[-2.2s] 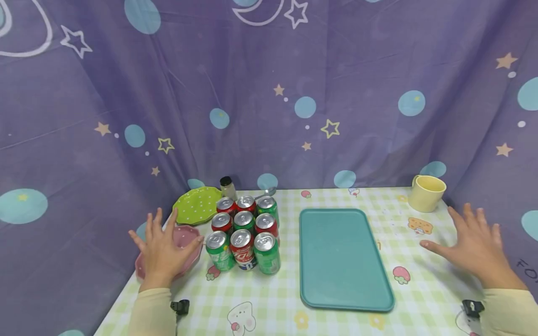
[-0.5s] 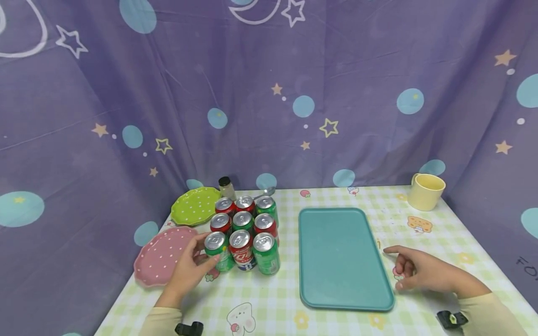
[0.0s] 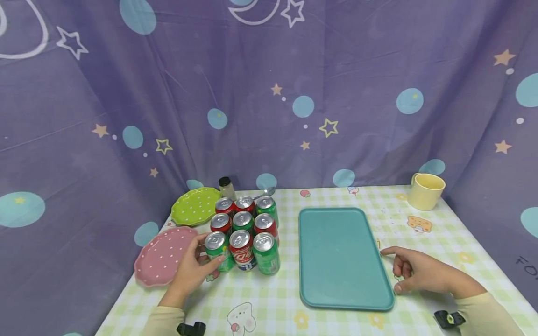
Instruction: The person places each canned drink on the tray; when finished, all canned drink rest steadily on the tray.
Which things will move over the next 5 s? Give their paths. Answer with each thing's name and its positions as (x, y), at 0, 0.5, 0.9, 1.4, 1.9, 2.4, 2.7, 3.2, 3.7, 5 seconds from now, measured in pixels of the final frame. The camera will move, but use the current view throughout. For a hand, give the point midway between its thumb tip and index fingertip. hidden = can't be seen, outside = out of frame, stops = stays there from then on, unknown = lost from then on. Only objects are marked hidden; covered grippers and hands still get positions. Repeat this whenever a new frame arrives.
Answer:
green soda can: (219, 251) (219, 252) (217, 251) (197, 239) (211, 216) (265, 207) (296, 210) (332, 214) (349, 216) (361, 216)
left hand: (211, 246) (214, 247) (211, 247) (188, 235) (201, 214) (256, 204) (290, 206) (327, 208) (345, 209) (356, 208)

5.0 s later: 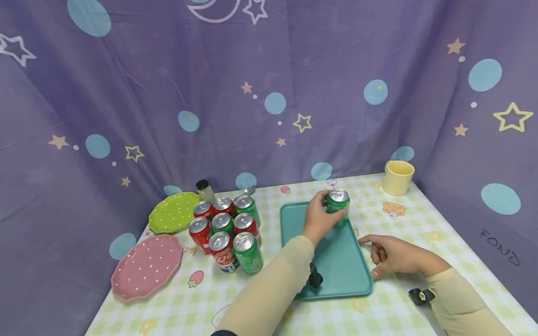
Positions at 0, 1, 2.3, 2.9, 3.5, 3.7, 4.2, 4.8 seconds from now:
red and blue cola can: (224, 252) (224, 252) (222, 253) (222, 253) (222, 254) (221, 253) (206, 246) (207, 222)
left hand: (333, 200) (284, 211) (216, 247) (217, 249) (218, 249) (217, 249) (201, 243) (201, 221)

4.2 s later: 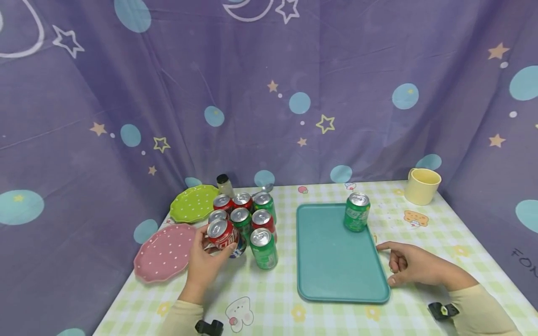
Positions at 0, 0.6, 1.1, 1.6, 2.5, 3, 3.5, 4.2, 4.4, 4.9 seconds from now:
red and blue cola can: (225, 238) (229, 214) (278, 204) (314, 208) (330, 212) (334, 210) stops
left hand: (219, 235) (222, 213) (272, 202) (308, 203) (325, 206) (328, 204) (329, 205) (318, 207) (302, 214) (260, 226)

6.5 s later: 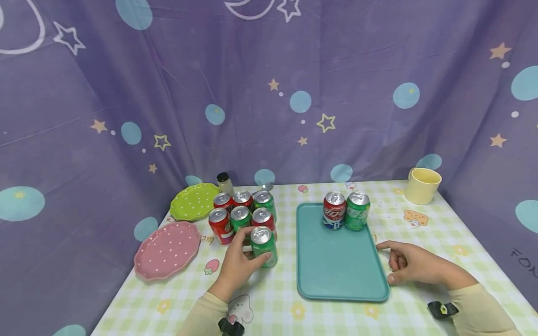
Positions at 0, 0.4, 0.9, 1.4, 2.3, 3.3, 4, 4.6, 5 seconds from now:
green soda can: (264, 246) (264, 238) (283, 220) (302, 209) (311, 208) stops
left hand: (258, 241) (257, 234) (276, 214) (295, 203) (306, 201) (306, 202) (257, 198) (205, 213) (212, 220)

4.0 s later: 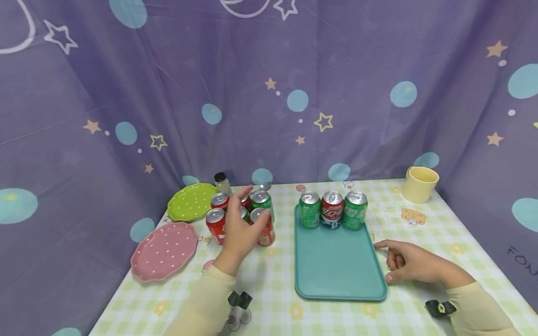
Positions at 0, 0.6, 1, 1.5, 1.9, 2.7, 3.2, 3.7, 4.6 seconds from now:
red cola can: (217, 226) (217, 226) (218, 226) (218, 226) (218, 226) (203, 219) (216, 211) (266, 213) (326, 222)
left hand: (254, 198) (202, 214) (209, 220) (213, 223) (213, 224) (195, 218) (211, 211) (261, 212) (321, 219)

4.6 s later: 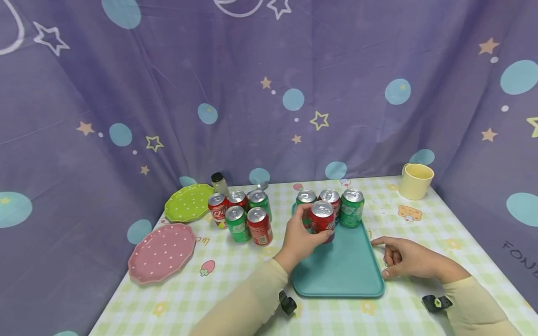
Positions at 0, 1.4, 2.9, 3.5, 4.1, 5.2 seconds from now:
red cola can: (323, 220) (358, 225) stops
left hand: (318, 217) (351, 220) (277, 201) (225, 211) (230, 222) (226, 220)

